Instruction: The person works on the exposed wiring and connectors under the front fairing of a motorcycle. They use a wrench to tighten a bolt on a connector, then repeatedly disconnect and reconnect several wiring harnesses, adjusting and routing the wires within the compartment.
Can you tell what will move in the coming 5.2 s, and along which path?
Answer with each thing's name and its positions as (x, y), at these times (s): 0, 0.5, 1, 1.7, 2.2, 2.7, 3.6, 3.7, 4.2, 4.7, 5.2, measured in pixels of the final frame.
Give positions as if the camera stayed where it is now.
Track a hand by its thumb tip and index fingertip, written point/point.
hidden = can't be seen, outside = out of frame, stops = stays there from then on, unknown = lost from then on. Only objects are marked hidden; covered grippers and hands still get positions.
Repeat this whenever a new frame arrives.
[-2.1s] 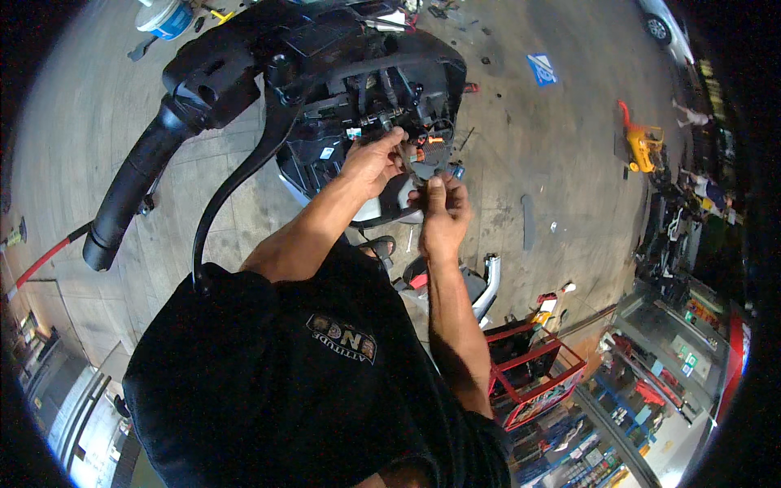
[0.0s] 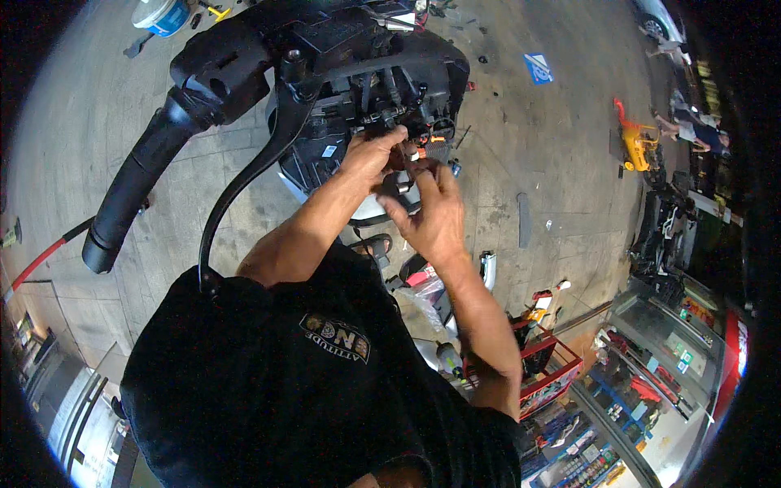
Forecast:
silver socket wrench: (409, 166) (407, 166) (407, 157) (392, 172) (408, 261) (427, 236) stops
silver combination wrench: (407, 238) (407, 238) (407, 238) (407, 238) (407, 238) (405, 233) (434, 241) (449, 234) (419, 164) (422, 151) (404, 144)
left hand: (405, 130)/(404, 132) (404, 128)/(403, 132) (396, 128)/(405, 135) (352, 99)/(346, 82) (255, 32)/(244, 14) (170, 7)/outside (325, 88)/(312, 75) (341, 93)/(327, 80) (360, 111)/(357, 87) stops
right hand: (398, 191)/(413, 169) (420, 174)/(426, 161) (411, 159)/(403, 156) (369, 200)/(365, 184) (397, 261)/(395, 264) (395, 240)/(400, 241) (416, 251)/(419, 242) (429, 244)/(432, 231) (412, 173)/(409, 162) (411, 149)/(404, 147) (394, 148)/(388, 142)

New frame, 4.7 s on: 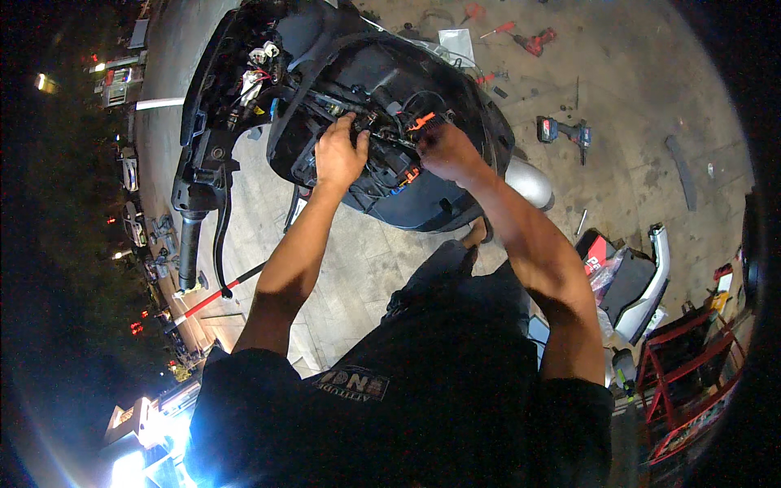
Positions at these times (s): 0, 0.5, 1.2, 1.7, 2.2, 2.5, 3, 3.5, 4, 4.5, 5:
left hand: (365, 132)/(351, 115) (365, 131)/(352, 114) (365, 132)/(353, 115) (366, 133)/(352, 115) (367, 133)/(353, 116) (366, 134)/(353, 117) (367, 133)/(352, 117) (368, 132)/(353, 116) (366, 131)/(352, 115) (366, 142)/(356, 122) (401, 140)/(392, 135)
right hand: (419, 142)/(417, 142) (413, 147)/(413, 142) (417, 160)/(421, 153) (416, 161)/(422, 150) (425, 158)/(425, 142) (426, 138)/(424, 131) (429, 118)/(431, 111) (434, 141)/(432, 128) (428, 125)/(425, 121) (434, 117)/(429, 120) (425, 116)/(423, 116)

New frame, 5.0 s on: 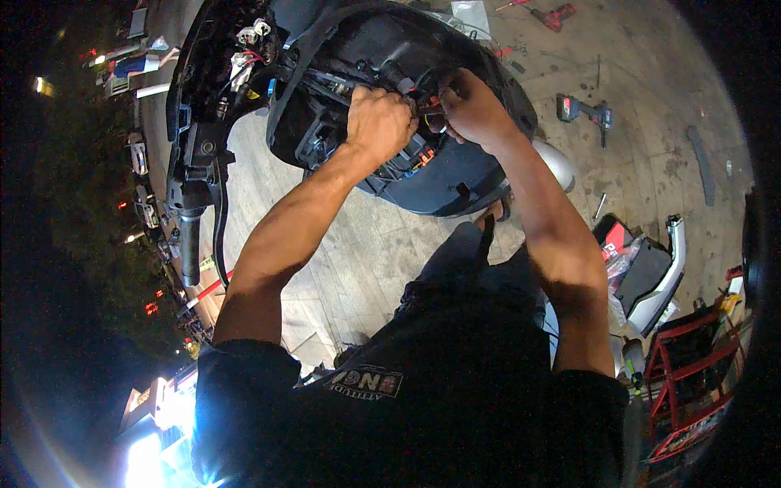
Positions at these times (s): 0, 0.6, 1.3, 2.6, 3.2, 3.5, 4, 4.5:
silver combination wrench: (431, 111) (427, 113) (426, 137) (426, 133) (426, 123) stops
left hand: (414, 119)/(404, 113) (410, 125)/(403, 114) (349, 123)/(340, 109) (395, 128)/(351, 101) (396, 148)/(371, 145) (413, 119)/(372, 158) (408, 125)/(375, 152) (411, 124)/(374, 151)
right hand: (441, 94)/(438, 93) (445, 103)/(444, 95) (451, 145)/(443, 125) (438, 145)/(435, 138) (443, 132)/(443, 122) (442, 127)/(443, 120) (435, 113)/(440, 109) (435, 125)/(439, 117)

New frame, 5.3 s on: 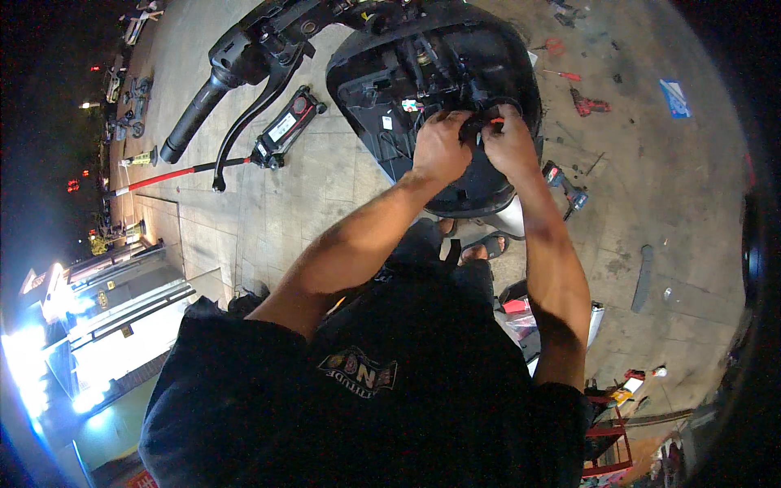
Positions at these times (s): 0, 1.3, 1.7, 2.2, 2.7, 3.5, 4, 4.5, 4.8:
silver combination wrench: (480, 121) (486, 130) (486, 128) (486, 130) (490, 127) (490, 129) (496, 128) (500, 137) (498, 141)
left hand: (465, 137)/(465, 115) (478, 144)/(477, 129) (482, 134)/(482, 118) (467, 130)/(471, 125) (462, 121)/(465, 120) (462, 116)/(462, 123) (469, 112)/(467, 117) (472, 117)/(469, 127) (476, 116)/(469, 132)
right hand: (483, 124)/(493, 115) (499, 125)/(502, 124) (500, 124)/(503, 124) (499, 122)/(510, 121) (504, 118)/(513, 127) (510, 127)/(532, 131) (514, 127)/(531, 129) (510, 139)/(529, 140) (502, 148)/(525, 145)

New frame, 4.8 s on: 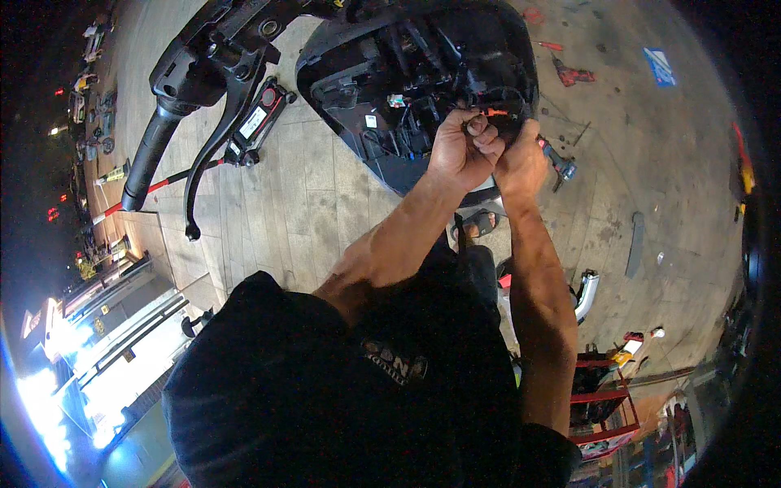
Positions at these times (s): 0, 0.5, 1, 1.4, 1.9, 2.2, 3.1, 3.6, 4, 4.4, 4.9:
silver combination wrench: (494, 132) (495, 135) (470, 115) (468, 111) (464, 111) (465, 118) (461, 104) (464, 104) (463, 108) (467, 103) (471, 100)
left hand: (471, 108)/(464, 126) (469, 117)/(478, 122) (418, 74)/(409, 47) (420, 77)/(409, 49) (439, 81)/(413, 59) (438, 80)/(413, 56) (450, 72)/(411, 55) (439, 80)/(418, 55) (465, 68)/(465, 42) (460, 96)/(508, 74) (461, 67)/(512, 48)
right hand: (497, 137)/(522, 133) (489, 142)/(503, 145) (478, 124)/(491, 123) (471, 119)/(484, 122) (475, 125)/(489, 124) (475, 125)/(489, 127) (476, 119)/(481, 117) (471, 119)/(481, 119) (470, 117)/(482, 120) (474, 118)/(483, 116) (475, 121)/(485, 113)

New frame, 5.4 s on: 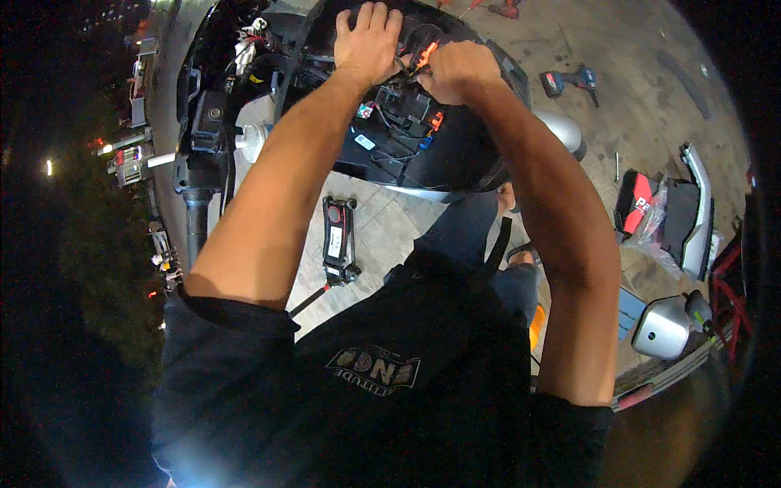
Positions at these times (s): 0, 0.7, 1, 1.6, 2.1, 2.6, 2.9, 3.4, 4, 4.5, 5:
silver combination wrench: (415, 73) (417, 75) (416, 77) (416, 79) (416, 83) (409, 91) (413, 89) (417, 96) (418, 96) (436, 95) (420, 87)
left hand: (411, 52)/(395, 7) (408, 56)/(402, 14) (407, 55)/(402, 16) (409, 54)/(404, 15) (410, 54)/(404, 16) (408, 56)/(403, 18) (406, 60)/(406, 19) (398, 83)/(388, 44) (408, 120)/(395, 97) (401, 119)/(396, 97) (399, 122)/(396, 99)
right hand: (428, 78)/(444, 68) (424, 84)/(442, 77) (421, 83)/(446, 80) (426, 87)/(440, 86) (426, 84)/(440, 87) (428, 102)/(435, 109) (438, 95)/(442, 99) (430, 100)/(437, 98) (441, 106)/(436, 94) (456, 97)/(450, 87) (432, 80)/(435, 81)

